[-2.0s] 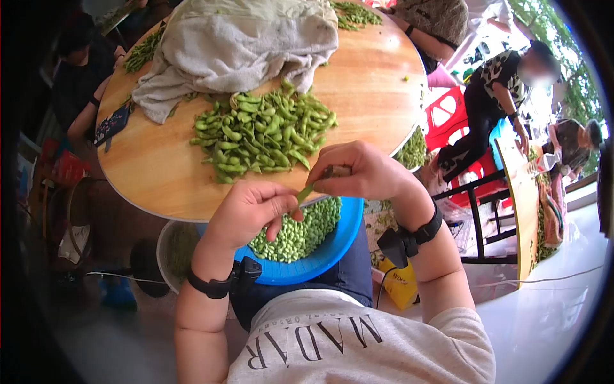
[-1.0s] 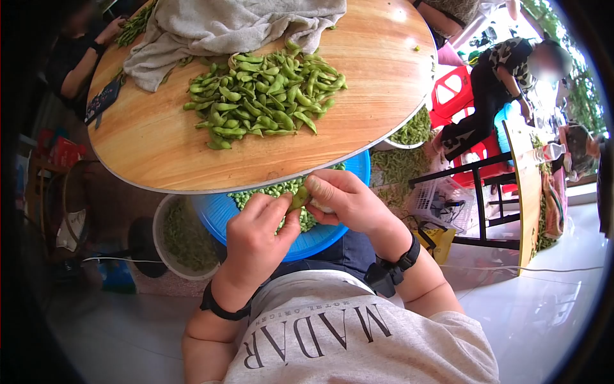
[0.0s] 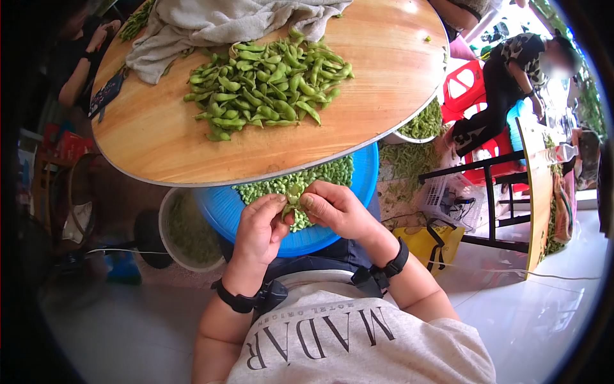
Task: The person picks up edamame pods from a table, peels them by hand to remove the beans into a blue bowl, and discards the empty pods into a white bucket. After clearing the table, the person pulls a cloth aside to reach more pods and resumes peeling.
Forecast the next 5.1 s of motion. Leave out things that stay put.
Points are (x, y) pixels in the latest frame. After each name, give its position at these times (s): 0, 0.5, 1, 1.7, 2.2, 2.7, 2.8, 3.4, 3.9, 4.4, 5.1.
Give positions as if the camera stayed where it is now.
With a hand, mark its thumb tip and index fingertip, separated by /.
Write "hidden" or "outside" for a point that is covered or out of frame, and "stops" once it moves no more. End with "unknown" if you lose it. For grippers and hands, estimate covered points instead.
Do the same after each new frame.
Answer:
green edamame pod: (293, 200) (292, 205) (291, 206) (287, 202) (261, 217) hidden hidden hidden hidden hidden hidden
green edamame pod: hidden hidden hidden hidden hidden hidden (232, 112) (281, 189) (303, 198) (302, 201) (294, 213)
left hand: (278, 198)/(288, 201) (286, 203)/(292, 208) (288, 204)/(293, 205) (276, 204)/(280, 212) (249, 223)/(252, 224) (184, 216)/(186, 207) (179, 198)/(178, 184) (279, 202)/(276, 188) (299, 210)/(297, 195) (291, 197)/(299, 198) (290, 217)/(301, 214)
right hand: (305, 198)/(306, 211) (298, 205)/(299, 192) (302, 199)/(303, 203) (302, 198)/(308, 189) (291, 215)/(294, 208) (239, 124)/(240, 117) (239, 115)/(236, 107) (319, 169)/(301, 193) (317, 180)/(317, 206) (311, 195)/(311, 203) (302, 218)/(302, 203)

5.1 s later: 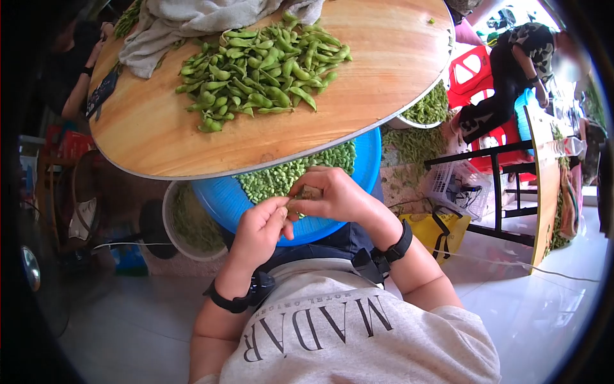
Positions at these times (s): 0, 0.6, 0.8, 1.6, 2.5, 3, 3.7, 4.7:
green edamame pod: hidden hidden hidden (212, 124) (287, 169) (301, 184) (282, 202) (277, 204)
left hand: (286, 208)/(298, 204) (275, 206)/(276, 212) (287, 206)/(285, 216) (185, 220)/(178, 213) (284, 191)/(281, 178) (293, 199)/(293, 185) (271, 195)/(279, 198) (275, 205)/(272, 192)
right hand: (298, 209)/(299, 194) (310, 188)/(302, 176) (292, 210)/(296, 201) (218, 130)/(221, 125) (318, 147)/(300, 177) (312, 169)/(313, 193) (295, 199)/(304, 204) (284, 205)/(286, 196)

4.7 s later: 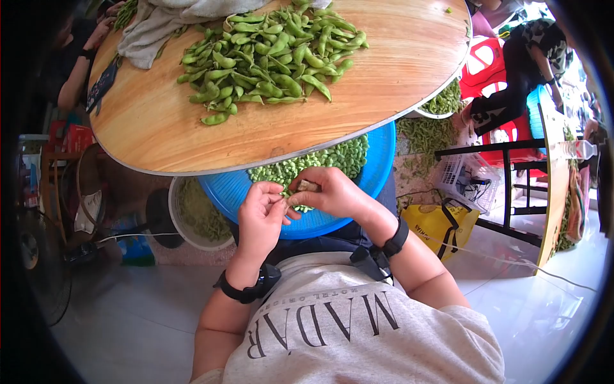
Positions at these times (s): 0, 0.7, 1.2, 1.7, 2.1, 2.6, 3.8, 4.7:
green edamame pod: (287, 199) (294, 202) (238, 201) (195, 203) hidden hidden hidden hidden
green edamame pod: hidden hidden hidden hidden hidden (254, 172) (306, 198) (301, 212)
left hand: (285, 200)/(281, 186) (288, 199)/(284, 192) (229, 210)/(230, 200) (187, 213)/(187, 206) (169, 221)/(163, 210) (259, 181)/(255, 155) (300, 196)/(309, 197) (301, 208)/(300, 220)
right hand: (295, 200)/(297, 191) (294, 203)/(296, 197) (312, 197)/(315, 194) (189, 107)/(192, 96) (197, 86)/(199, 77) (286, 166)/(279, 176) (311, 195)/(317, 204) (306, 218)/(312, 202)

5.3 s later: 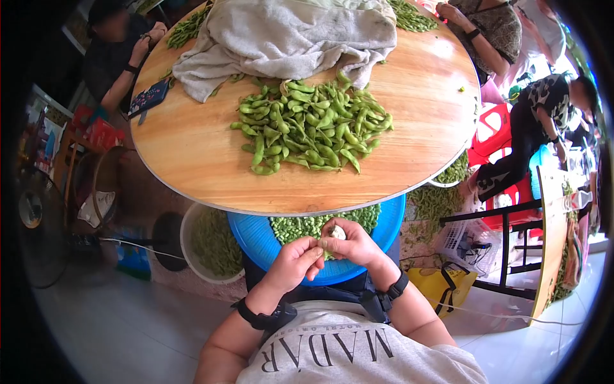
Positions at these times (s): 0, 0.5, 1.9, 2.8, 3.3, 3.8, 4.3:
green edamame pod: (319, 248) (300, 241) hidden hidden hidden hidden hidden
green edamame pod: (258, 151) (258, 151) (327, 233) (328, 241) (332, 243) (333, 243) (329, 240)
left hand: (321, 248)/(323, 254) (291, 247)/(293, 253) (321, 247)/(322, 234) (333, 246)/(334, 237) (333, 249)/(333, 238) (335, 245)/(336, 241) (326, 233)/(330, 241)
right hand: (322, 240)/(323, 239) (312, 245)/(316, 237) (345, 221)/(333, 242) (347, 230)/(343, 247) (348, 230)/(339, 249) (341, 236)/(341, 248) (341, 237)/(340, 250)

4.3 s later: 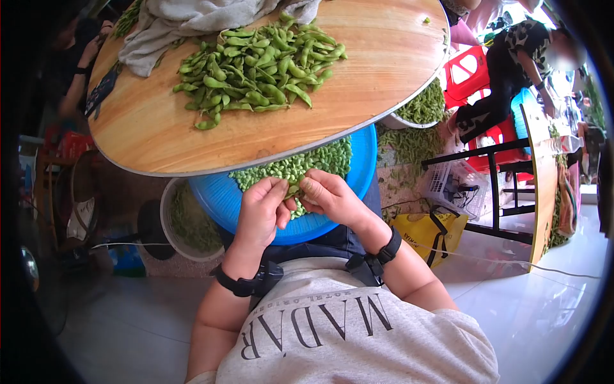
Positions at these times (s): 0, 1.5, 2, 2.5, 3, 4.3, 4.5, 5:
green edamame pod: (293, 190) (280, 194) (290, 197) (286, 201) (289, 205) (288, 206) (287, 211) (257, 202)
left hand: (285, 182)/(291, 190) (289, 195)/(287, 199) (283, 206)/(282, 206) (278, 205)/(280, 198) (283, 206)/(282, 203) (283, 209)/(287, 209) (279, 201)/(281, 205) (264, 201)/(263, 199)
right hand: (301, 183)/(304, 199) (292, 194)/(295, 192) (296, 183)/(300, 190) (298, 179)/(294, 207) (291, 185)/(291, 213) (285, 202)/(294, 214) (284, 207)/(295, 204) (300, 194)/(295, 184)

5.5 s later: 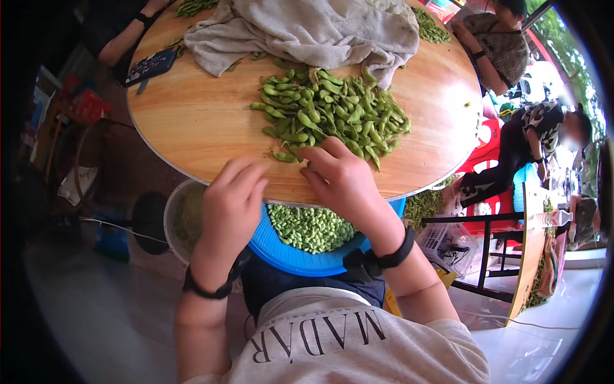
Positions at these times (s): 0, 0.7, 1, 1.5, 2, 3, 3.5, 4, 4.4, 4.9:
green edamame pod: (284, 156) (323, 208) (348, 228) (355, 235) (348, 235) (328, 240) (325, 239) hidden hidden hidden
green edamame pod: hidden hidden hidden hidden hidden hidden hidden (296, 147) (319, 184) (368, 222)
left hand: (262, 177)/(264, 166) (318, 221)/(317, 207) (344, 241)/(346, 229) (352, 244)/(355, 234) (346, 235)/(353, 236) (323, 245)/(324, 247) (323, 242)/(324, 234) (210, 230)/(207, 219) (305, 194)/(312, 179) (363, 233)/(365, 222)
right hand: (310, 172)/(309, 161) (348, 198)/(330, 225) (373, 215)/(352, 242) (371, 225)/(365, 246) (357, 230)/(356, 244) (340, 239)/(338, 230) (332, 245)/(331, 240) (309, 156)/(305, 145) (333, 168)/(328, 178) (381, 211)/(367, 229)

